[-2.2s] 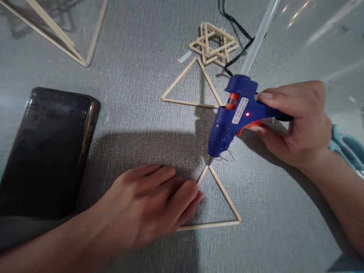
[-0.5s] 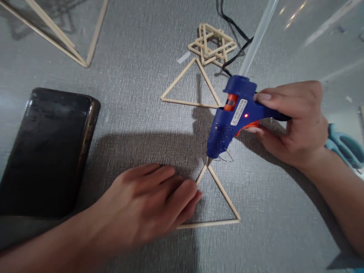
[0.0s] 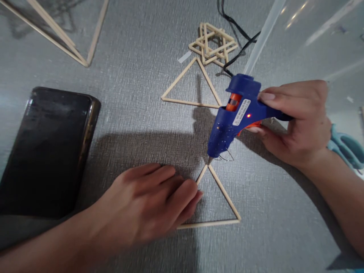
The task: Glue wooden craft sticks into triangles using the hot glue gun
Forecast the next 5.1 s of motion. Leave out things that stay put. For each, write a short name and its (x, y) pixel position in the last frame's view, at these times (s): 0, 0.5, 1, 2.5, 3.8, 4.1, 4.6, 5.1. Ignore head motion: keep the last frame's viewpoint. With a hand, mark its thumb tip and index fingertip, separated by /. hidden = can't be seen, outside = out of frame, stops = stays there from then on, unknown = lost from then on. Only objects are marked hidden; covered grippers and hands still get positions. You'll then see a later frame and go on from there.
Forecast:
blue hot glue gun: (238, 114) (241, 114) (241, 115) (239, 113) (253, 119) (256, 121) (253, 123) (256, 118)
right hand: (244, 128)/(256, 94) (244, 130)/(258, 96) (243, 129)/(260, 94) (246, 130)/(255, 97) (244, 137)/(277, 101) (244, 138)/(274, 104) (247, 138)/(269, 107) (251, 132)/(271, 104)

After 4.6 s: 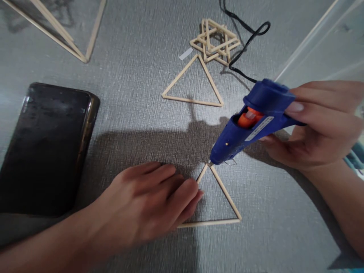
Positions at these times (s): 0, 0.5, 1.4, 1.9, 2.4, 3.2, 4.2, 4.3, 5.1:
blue hot glue gun: (256, 121) (259, 117) (286, 78) (259, 117) stops
right hand: (249, 137)/(273, 105) (253, 131)/(276, 102) (269, 115)/(309, 55) (280, 136)/(283, 103) (230, 219)/(228, 192) (230, 215)/(223, 191) (228, 212)/(223, 190) (228, 211)/(224, 190) (221, 223)/(228, 189)

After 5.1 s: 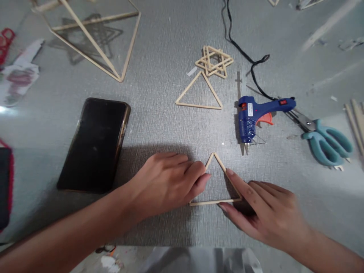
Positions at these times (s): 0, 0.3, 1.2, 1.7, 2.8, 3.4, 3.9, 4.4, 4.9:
left hand: (206, 172)/(192, 178) (205, 172)/(193, 178) (205, 172)/(194, 179) (205, 172)/(194, 179) (202, 167)/(213, 161) (205, 170)/(215, 163) (206, 201)/(220, 201) (198, 179)/(202, 173) (201, 180)/(193, 177)

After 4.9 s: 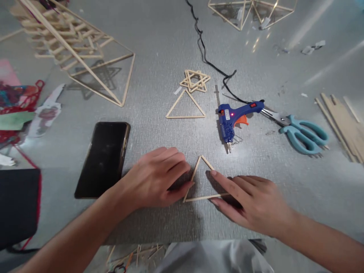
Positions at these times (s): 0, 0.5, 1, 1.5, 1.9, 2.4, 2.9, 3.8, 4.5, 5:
left hand: (191, 178)/(184, 177) (195, 178)/(185, 175) (195, 178)/(184, 176) (192, 180)/(188, 178) (196, 181)/(192, 177) (199, 182)/(196, 174) (188, 177)/(188, 179) (187, 167)/(185, 174) (182, 160)/(180, 165) (187, 174)/(189, 168)
right hand: (215, 199)/(212, 173) (216, 197)/(212, 177) (215, 198)/(217, 171) (215, 199)/(216, 170) (215, 198)/(216, 170) (215, 198)/(216, 170) (215, 197)/(216, 170) (215, 197)/(216, 170) (232, 195)/(226, 172) (219, 202)/(210, 189)

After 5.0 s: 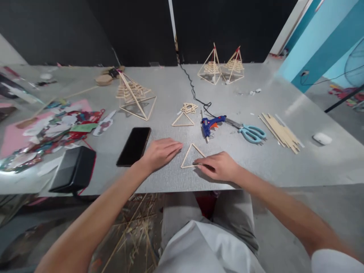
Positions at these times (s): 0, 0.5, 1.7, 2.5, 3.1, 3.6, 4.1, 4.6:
blue hot glue gun: (209, 124) (209, 124) (208, 124) (160, 79) (151, 119) (156, 122) stops
left hand: (182, 149)/(184, 149) (187, 157)/(182, 150) (175, 141)/(173, 134) (168, 93)/(177, 94) (168, 117)/(169, 119) (172, 120)/(170, 123) stops
right hand: (200, 164)/(196, 163) (198, 166)/(195, 166) (213, 125)/(213, 117) (163, 92)/(166, 95) (201, 163)/(188, 138) (213, 172)/(189, 134) (208, 165)/(187, 135) (208, 166)/(187, 138)

